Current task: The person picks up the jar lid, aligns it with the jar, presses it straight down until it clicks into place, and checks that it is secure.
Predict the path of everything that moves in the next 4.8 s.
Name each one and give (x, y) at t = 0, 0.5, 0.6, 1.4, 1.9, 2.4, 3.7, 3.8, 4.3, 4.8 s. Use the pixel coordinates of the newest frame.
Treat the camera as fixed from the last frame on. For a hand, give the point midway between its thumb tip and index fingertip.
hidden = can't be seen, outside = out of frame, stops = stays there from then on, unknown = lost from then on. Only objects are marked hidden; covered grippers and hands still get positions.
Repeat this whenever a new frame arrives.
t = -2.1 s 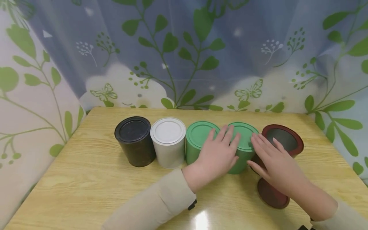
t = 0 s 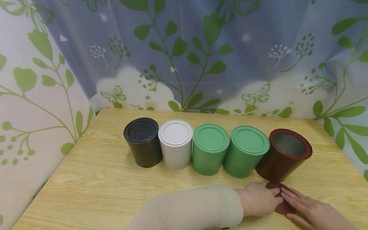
dark red round jar lid: (282, 198) (285, 194) (288, 192) (300, 177) (300, 161) (295, 151) (286, 143) stops
left hand: (275, 199) (278, 198) (279, 196) (291, 181) (292, 167) (289, 157) (283, 152) (282, 152) (282, 149) (282, 148)
right hand: (276, 201) (280, 199) (283, 198) (300, 183) (298, 167) (292, 155) (288, 146) stops

